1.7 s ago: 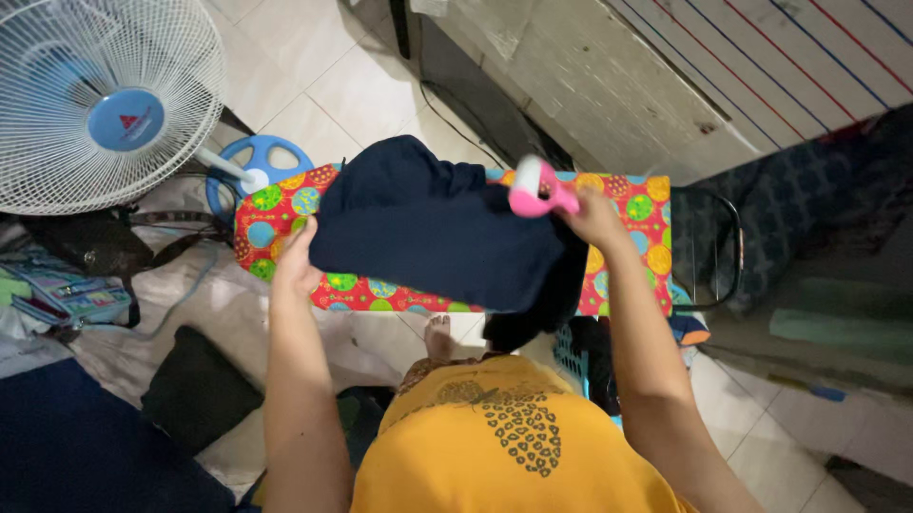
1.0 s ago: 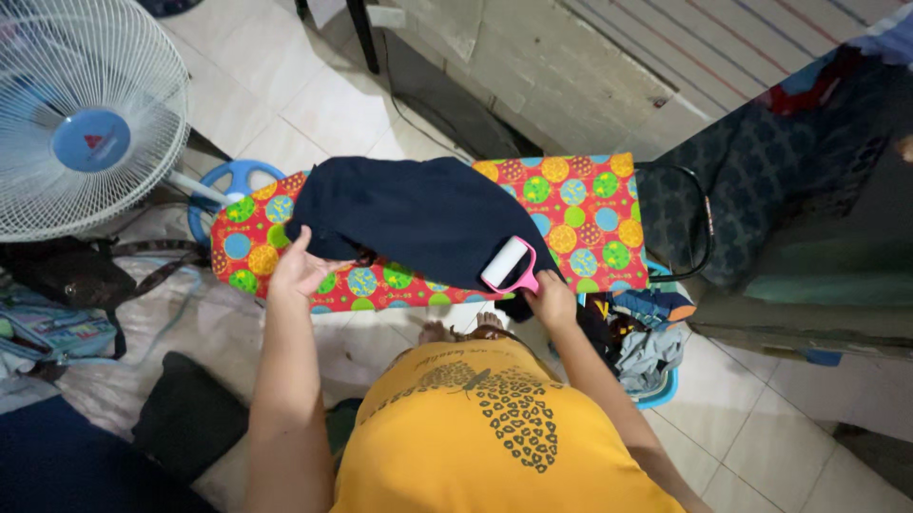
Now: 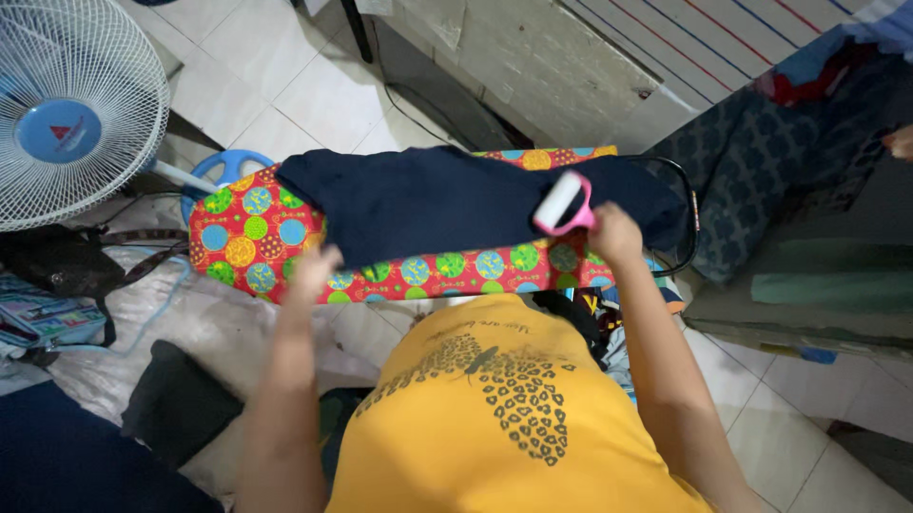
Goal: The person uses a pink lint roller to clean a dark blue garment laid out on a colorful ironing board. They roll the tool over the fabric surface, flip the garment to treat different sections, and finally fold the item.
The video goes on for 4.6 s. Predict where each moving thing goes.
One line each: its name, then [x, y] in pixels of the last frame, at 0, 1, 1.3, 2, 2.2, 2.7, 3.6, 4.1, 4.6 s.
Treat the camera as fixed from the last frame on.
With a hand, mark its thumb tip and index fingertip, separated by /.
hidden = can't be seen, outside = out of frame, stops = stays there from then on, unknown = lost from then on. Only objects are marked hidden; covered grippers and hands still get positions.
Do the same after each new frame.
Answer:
pink lint roller: [566, 207] [474, 252] [446, 253] [458, 236] [362, 240] [531, 254] [500, 245] [389, 194] [550, 228]
dark blue pants: [449, 204] [413, 223] stops
left hand: [337, 251]/[330, 251] [343, 281]/[336, 279] [337, 281]/[329, 279] [296, 284]/[273, 273] [339, 269]/[319, 249] [392, 280]/[340, 245] [407, 292]/[349, 248] [407, 294]/[353, 245] [410, 290]/[360, 244]
right hand: [597, 226]/[596, 220] [500, 248]/[508, 245] [468, 249]/[478, 242] [480, 238]/[491, 235] [391, 244]/[408, 243] [550, 259]/[553, 264] [514, 255]/[531, 253] [409, 210]/[426, 209] [571, 235]/[583, 236]

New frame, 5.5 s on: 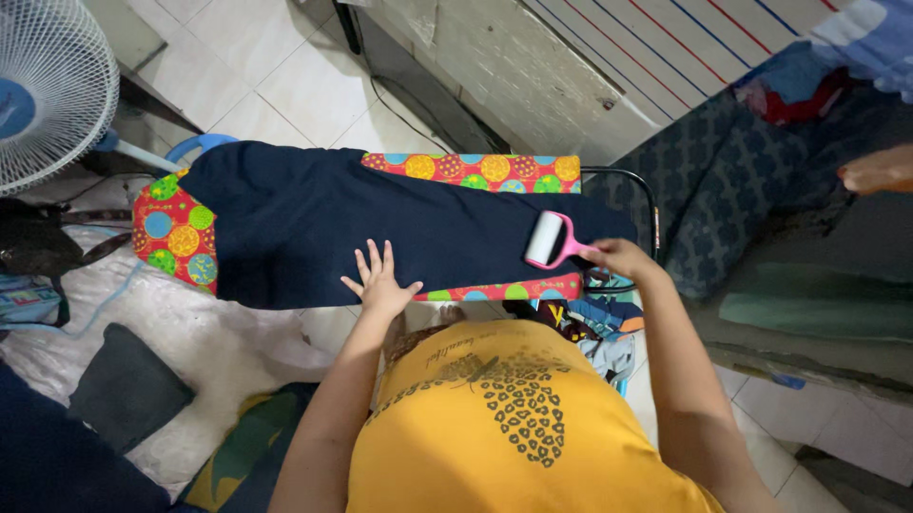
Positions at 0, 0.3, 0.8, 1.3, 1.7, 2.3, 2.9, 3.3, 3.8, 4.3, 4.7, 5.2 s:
pink lint roller: [555, 242] [450, 224] [542, 242] [527, 241] [579, 250] [487, 233] [518, 223] [533, 220] [630, 238] [627, 246] stops
dark blue pants: [374, 225] [374, 225] [374, 225] [374, 225] [357, 218] [331, 221] [349, 227] [349, 227] [349, 227] [337, 223] stops
left hand: [421, 289]/[385, 242] [420, 289]/[385, 241] [420, 280]/[385, 230] [484, 211]/[477, 188] [442, 229]/[438, 201] [395, 255]/[389, 223] [437, 263]/[433, 226] [450, 280]/[427, 219] [451, 279]/[428, 217] [391, 249]/[385, 234] [275, 251]/[207, 245] [299, 293]/[310, 250]
right hand: [578, 252]/[580, 254] [477, 229]/[481, 229] [564, 246]/[570, 251] [549, 255]/[558, 258] [602, 264]/[609, 265] [507, 237]/[523, 233] [547, 232]/[558, 227] [555, 224]/[569, 221] [625, 256]/[634, 263] [568, 265]/[586, 244] [448, 290]/[431, 271] [409, 193]/[397, 155]

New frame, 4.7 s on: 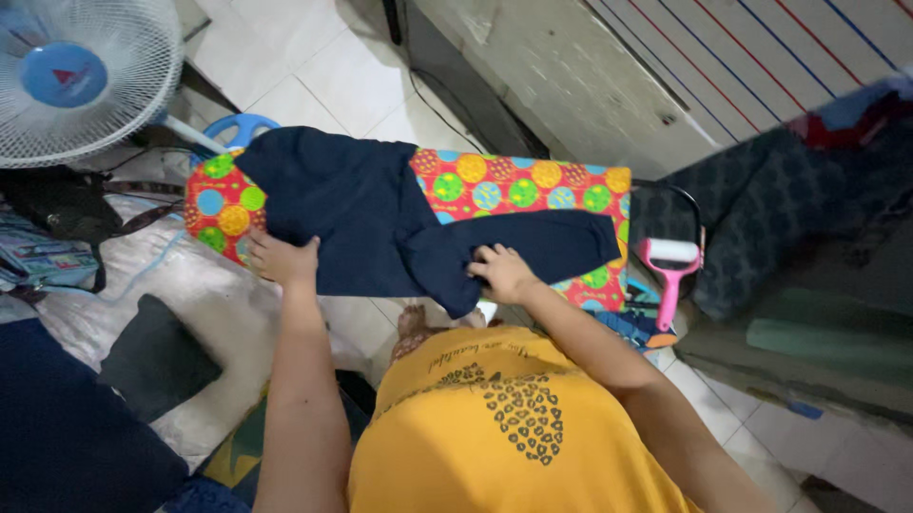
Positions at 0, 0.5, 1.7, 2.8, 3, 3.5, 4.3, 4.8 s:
pink lint roller: [671, 268] [671, 268] [671, 268] [671, 268] [676, 257] [663, 235] [477, 202] [467, 236]
dark blue pants: [385, 221] [401, 220] [436, 271] [446, 227] [421, 219] stops
left hand: [317, 239]/[254, 228] [344, 284]/[356, 241] [251, 217]/[262, 212] [408, 221]/[372, 180] [418, 234]/[371, 199] [467, 281]/[477, 263] [460, 292]/[476, 277] [426, 273]/[414, 250]
right hand: [488, 293]/[473, 273] [455, 193]/[447, 154] [535, 251]/[532, 242] [619, 226]/[630, 232] [649, 256]/[670, 260] [646, 261]/[654, 267] [480, 223]/[494, 223] [484, 259]/[488, 250]

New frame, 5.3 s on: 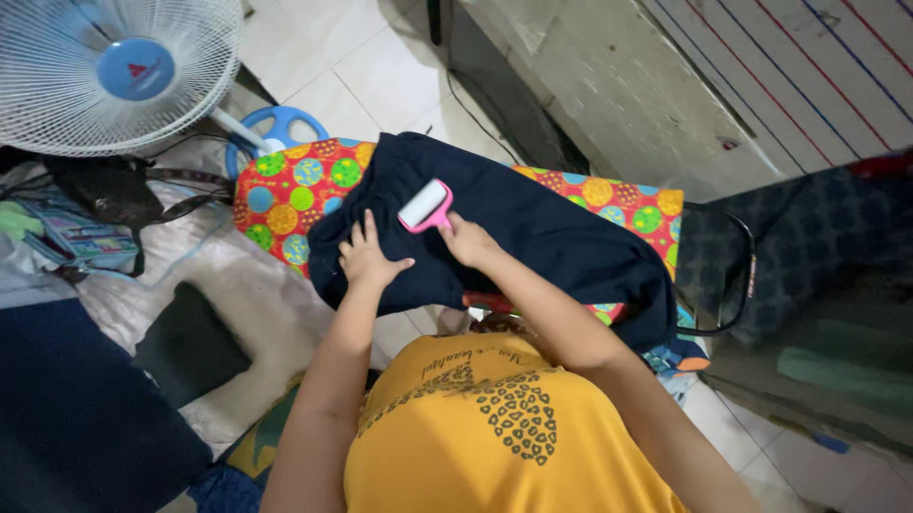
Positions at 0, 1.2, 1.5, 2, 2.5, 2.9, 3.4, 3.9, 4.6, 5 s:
pink lint roller: [428, 209] [399, 159] [496, 232] [450, 186] [577, 264] [509, 204] [651, 275] [652, 288] [517, 226] [554, 248]
dark blue pants: [478, 221] [478, 221] [478, 221] [478, 221] [478, 221] [478, 221] [431, 235] [429, 236] [415, 226] [416, 232]
left hand: [411, 265]/[365, 208] [384, 239]/[336, 188] [384, 245]/[339, 197] [446, 272]/[416, 215] [450, 272]/[419, 213] [450, 272]/[421, 212] [526, 253]/[524, 223] [559, 252]/[560, 235] [510, 253]/[504, 238] [474, 275]/[488, 272]
right hand: [441, 226]/[448, 221] [413, 176]/[424, 172] [510, 249]/[519, 239] [465, 207]/[473, 199] [595, 280]/[591, 283] [523, 231]/[521, 236] [652, 315]/[655, 311] [657, 332]/[666, 321] [538, 247]/[551, 246] [579, 259]/[588, 259]

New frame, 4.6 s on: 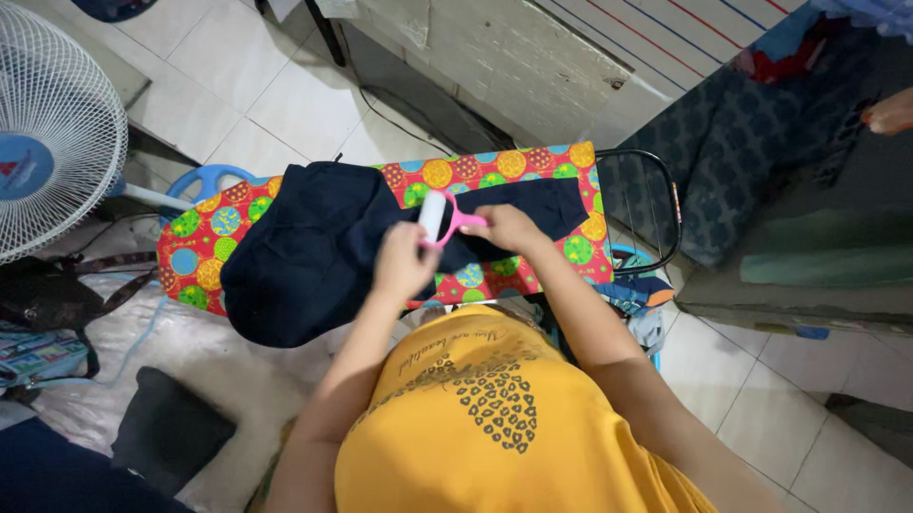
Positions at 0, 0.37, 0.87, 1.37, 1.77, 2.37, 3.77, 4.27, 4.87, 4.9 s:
pink lint roller: [442, 218] [490, 229] [576, 210] [503, 210] [590, 193] [568, 222] [398, 55] [368, 175] [478, 212] [485, 201]
dark blue pants: [342, 245] [353, 250] [353, 250] [353, 250] [353, 250] [353, 250] [334, 209] [311, 248] [381, 244] [382, 242]
left hand: [435, 246]/[424, 233] [417, 277]/[429, 269] [438, 277]/[421, 235] [444, 286]/[422, 220] [446, 284]/[425, 218] [447, 282]/[424, 217] [245, 206]/[234, 206] [233, 232]/[217, 231] [279, 260]/[271, 264] [286, 265]/[278, 269]
right hand: [465, 232]/[480, 228] [512, 234]/[524, 231] [595, 219]/[617, 214] [519, 211]/[533, 204] [596, 200]/[618, 194] [589, 227]/[604, 220] [421, 102]/[424, 97] [386, 215]/[385, 214] [501, 237]/[514, 221] [513, 227]/[527, 211]

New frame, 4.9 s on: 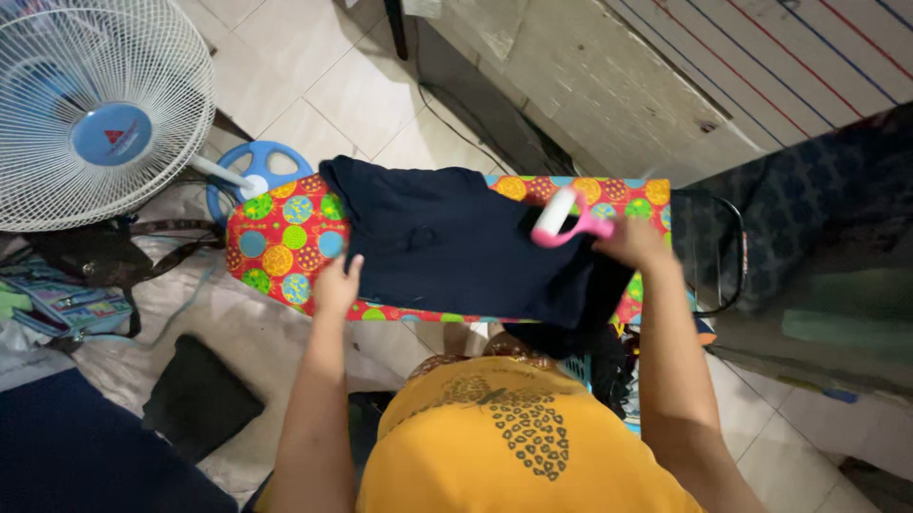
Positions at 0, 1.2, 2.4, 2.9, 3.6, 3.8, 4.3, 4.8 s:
pink lint roller: [566, 219] [418, 216] [526, 270] [404, 267] [541, 248] [512, 209] [592, 296] [541, 201]
left hand: [358, 257]/[345, 260] [406, 285]/[346, 235] [376, 264]/[344, 245] [375, 264]/[345, 247] [488, 329]/[500, 302] [487, 319]/[506, 299] [497, 313]/[514, 298] [517, 316]/[527, 287]
right hand: [593, 249]/[608, 234] [444, 233]/[441, 233] [553, 277]/[545, 283] [437, 275]/[436, 281] [560, 271]/[558, 283] [526, 233]/[525, 248] [611, 312]/[611, 331] [546, 238]/[548, 241]

